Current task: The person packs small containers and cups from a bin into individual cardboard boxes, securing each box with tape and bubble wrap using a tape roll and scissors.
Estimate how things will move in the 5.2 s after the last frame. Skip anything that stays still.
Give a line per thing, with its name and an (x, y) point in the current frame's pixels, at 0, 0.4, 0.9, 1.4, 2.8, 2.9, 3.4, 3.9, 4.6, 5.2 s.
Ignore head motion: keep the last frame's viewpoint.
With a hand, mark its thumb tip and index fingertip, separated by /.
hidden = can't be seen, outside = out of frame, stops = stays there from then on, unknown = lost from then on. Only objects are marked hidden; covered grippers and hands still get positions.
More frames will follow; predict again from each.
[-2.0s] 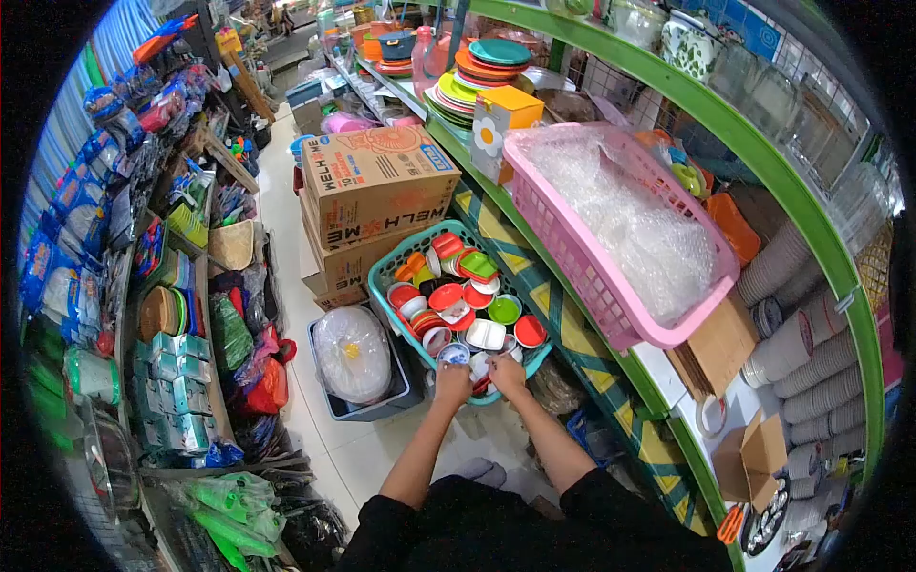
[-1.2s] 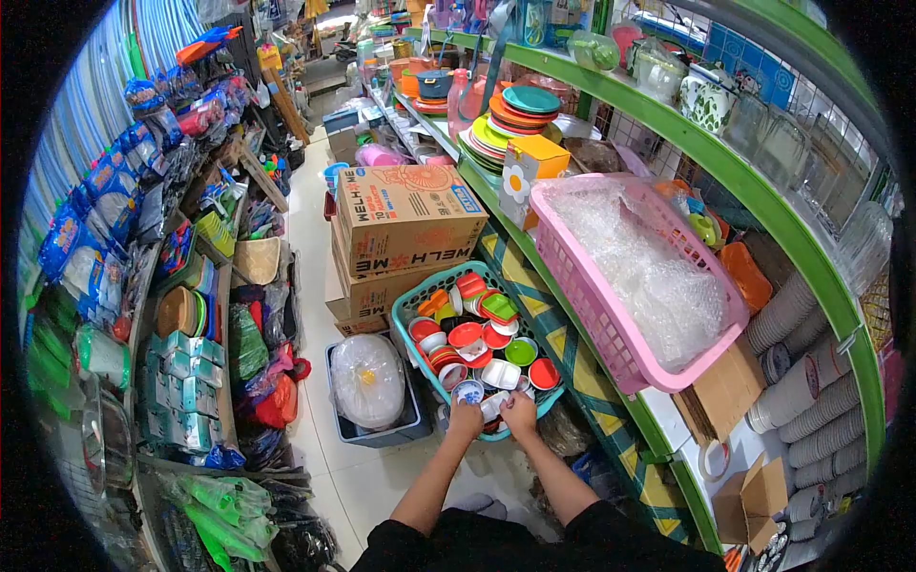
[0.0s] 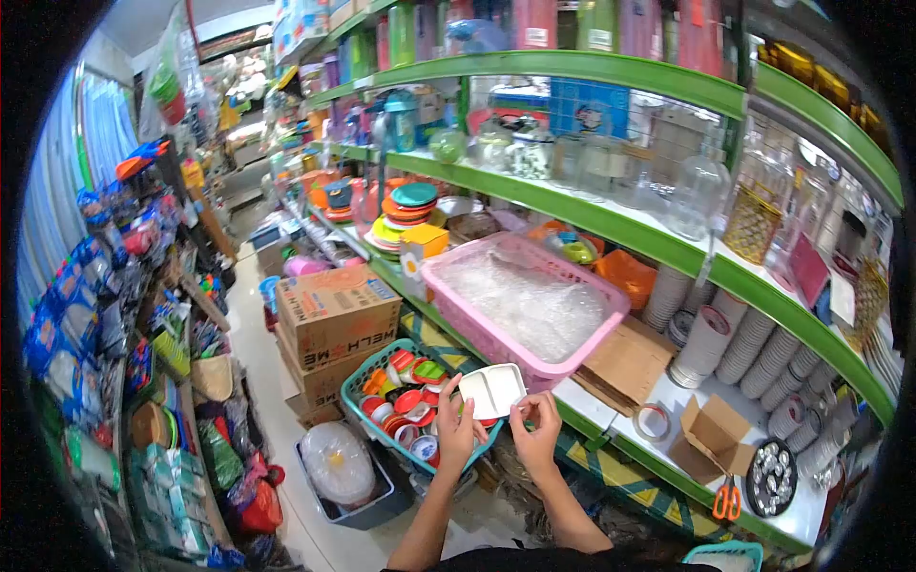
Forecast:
white two-compartment dish: (492, 390) (602, 406) (699, 426) (738, 418) (704, 445) stops
left hand: (469, 401)/(456, 377) (572, 409)/(567, 381) (672, 420)/(678, 391) (715, 412)/(730, 386) (691, 425)/(690, 425) (688, 428)/(689, 424) (698, 425)/(698, 426) (659, 433)/(663, 425) (478, 445)/(476, 433) (438, 458)/(438, 457)
right hand: (514, 407)/(520, 406) (610, 424)/(618, 429) (712, 442)/(714, 446) (744, 436)/(750, 435) (715, 457)/(718, 452) (715, 457)/(718, 453) (720, 451)/(727, 449) (668, 445)/(676, 437) (489, 440)/(489, 428) (457, 447)/(458, 445)

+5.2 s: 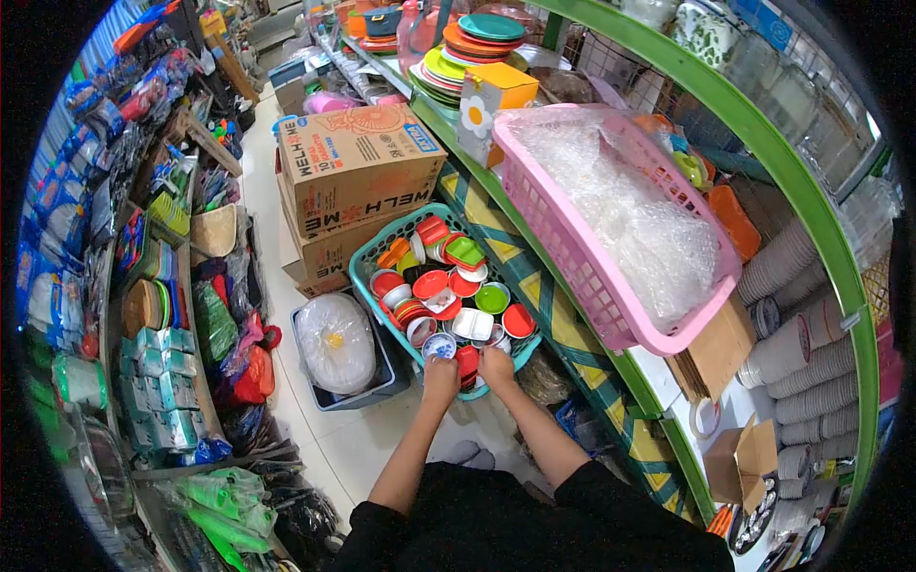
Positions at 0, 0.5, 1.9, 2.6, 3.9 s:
red two-compartment dish: (467, 362) (466, 362) (539, 329) (714, 418) (746, 463)
left hand: (456, 370)/(455, 369) (456, 375)/(450, 376) (501, 354)/(503, 328) (684, 413)/(699, 386) (736, 456)/(758, 436)
right hand: (479, 357)/(481, 354) (479, 359)/(483, 358) (561, 350)/(578, 318) (713, 442)/(734, 427) (745, 478)/(748, 478)

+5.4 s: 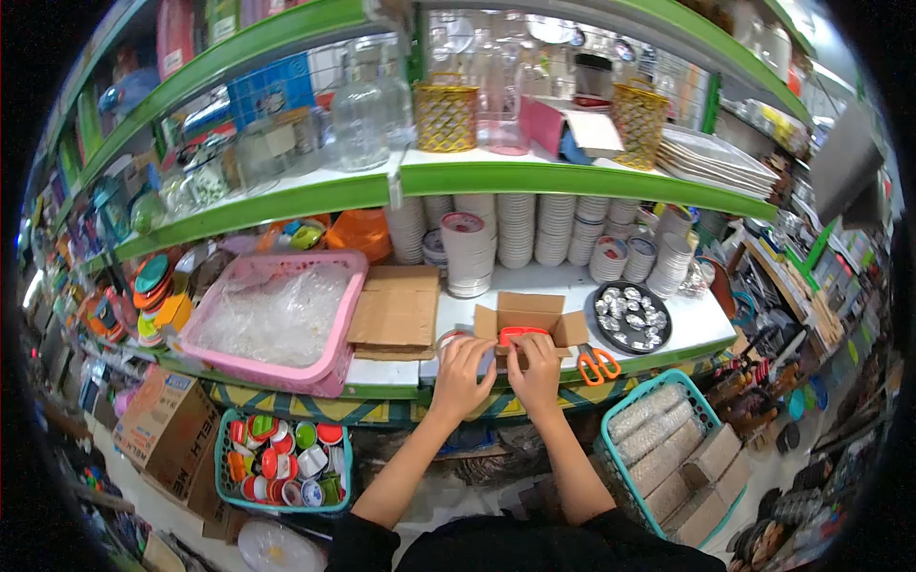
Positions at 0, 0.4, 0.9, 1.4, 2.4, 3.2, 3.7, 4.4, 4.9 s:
white two-compartment dish: (312, 460) (312, 460) (312, 460) (308, 460) (308, 454) (293, 414) (404, 357) (512, 321) (531, 307)
left hand: (493, 364)/(493, 342) (379, 409)/(372, 395) (324, 484)/(316, 475) (313, 477)/(301, 470) (306, 479)/(303, 468) (274, 440)/(278, 429) (369, 375)/(379, 365) (481, 327)/(478, 303) (505, 315)/(500, 290)
right hand: (513, 349)/(516, 340) (385, 398)/(382, 391) (328, 469)/(323, 464) (324, 463)/(319, 450) (322, 451)/(324, 448) (312, 415)/(319, 411) (434, 366)/(442, 364) (539, 332)/(545, 315) (555, 313)/(560, 305)

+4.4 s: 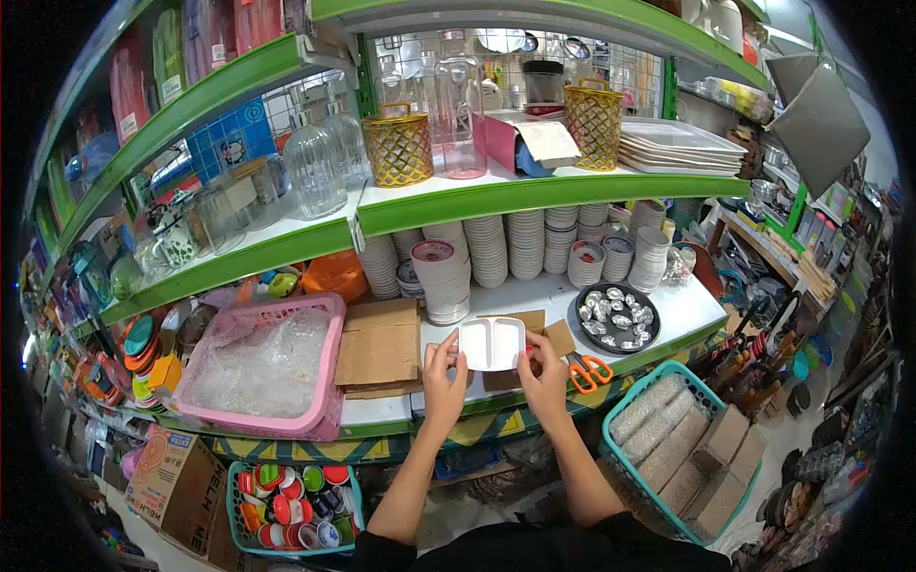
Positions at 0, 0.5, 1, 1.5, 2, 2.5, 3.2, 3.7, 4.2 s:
white two-compartment dish: (492, 345) (511, 327) (512, 351) stops
left hand: (462, 355)/(456, 332) (486, 339)/(477, 314) (491, 360)/(487, 341) (486, 363)/(489, 349) (490, 354)/(492, 345) (430, 396)/(428, 384) (318, 498)/(312, 493) (321, 520)/(305, 515) (332, 515)/(322, 514)
right hand: (522, 352)/(525, 334) (536, 329)/(540, 321) (539, 357)/(541, 348) (537, 359)/(539, 357) (530, 351)/(540, 344) (441, 412)/(437, 385) (328, 502)/(315, 487) (329, 502)/(324, 494) (337, 506)/(331, 497)

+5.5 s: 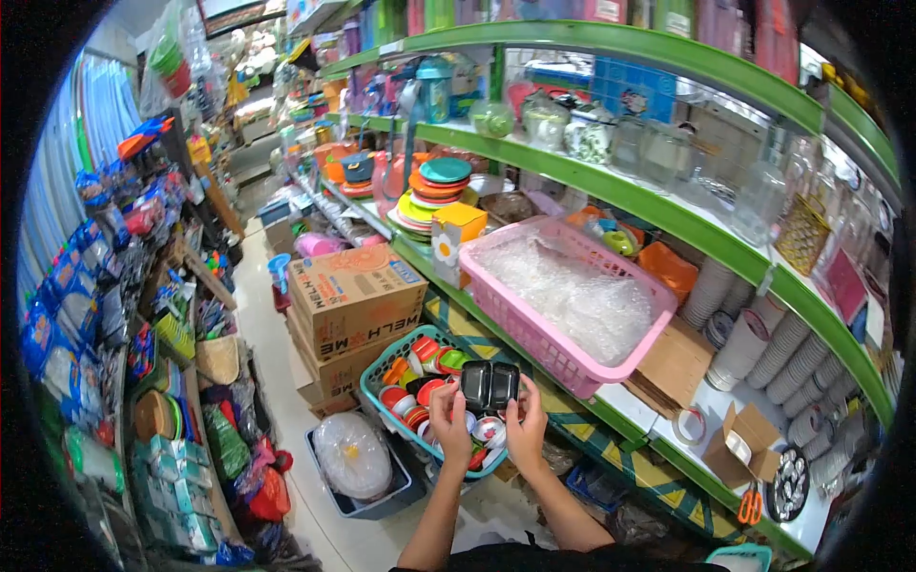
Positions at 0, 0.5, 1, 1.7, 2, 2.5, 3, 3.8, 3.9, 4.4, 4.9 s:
black two-compartment dish: (490, 386) (620, 411) (748, 441) (807, 438) (805, 445) (806, 454) (823, 455) stops
left hand: (459, 395)/(457, 386) (569, 409)/(565, 397) (680, 442)/(682, 423) (741, 432)/(741, 420) (746, 428)/(740, 424) (738, 435)/(733, 430) (724, 470)/(734, 412) (741, 467)/(746, 410) stops
right hand: (510, 403)/(520, 378) (621, 425)/(637, 407) (724, 460)/(738, 443) (762, 460)/(775, 450) (767, 455)/(766, 452) (756, 461)/(754, 464) (750, 473)/(754, 466) (766, 483)/(776, 477) (765, 486)/(775, 480) (776, 500)/(776, 499) (773, 475)/(775, 477)

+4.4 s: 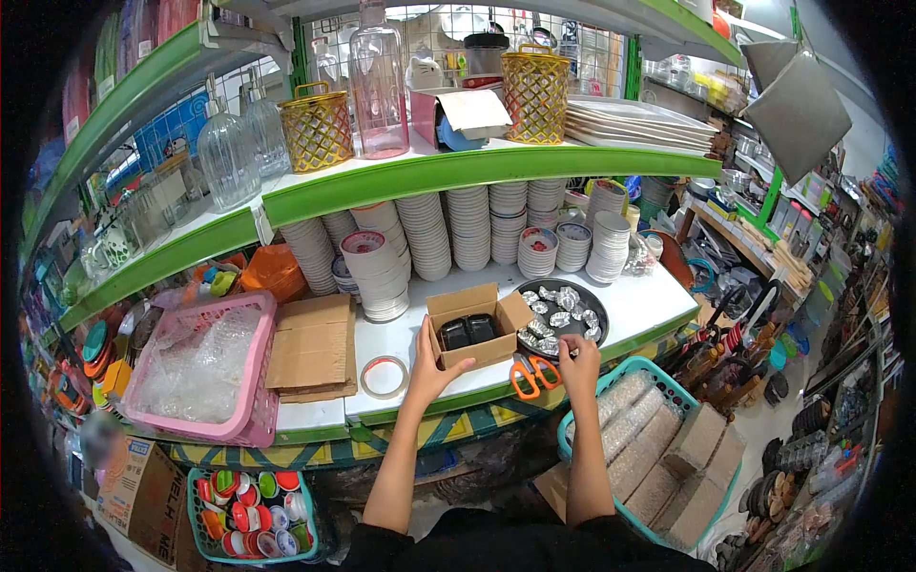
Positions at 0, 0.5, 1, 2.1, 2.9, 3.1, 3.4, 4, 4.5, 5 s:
small fluted metal cup: hidden (542, 322) (545, 319) (482, 332) stops
small fluted metal cup: hidden hidden hidden hidden (548, 331) (548, 331) (557, 307) (460, 332) (459, 339) (459, 339)
right hand: (562, 343)/(563, 342) (536, 326)/(542, 324) (537, 322)/(543, 321) (487, 315)/(491, 311) (542, 337)/(547, 331) (543, 334)/(547, 330) (552, 301)/(554, 300) (458, 334)/(461, 329) (478, 316)/(480, 314) (543, 317)/(547, 311)

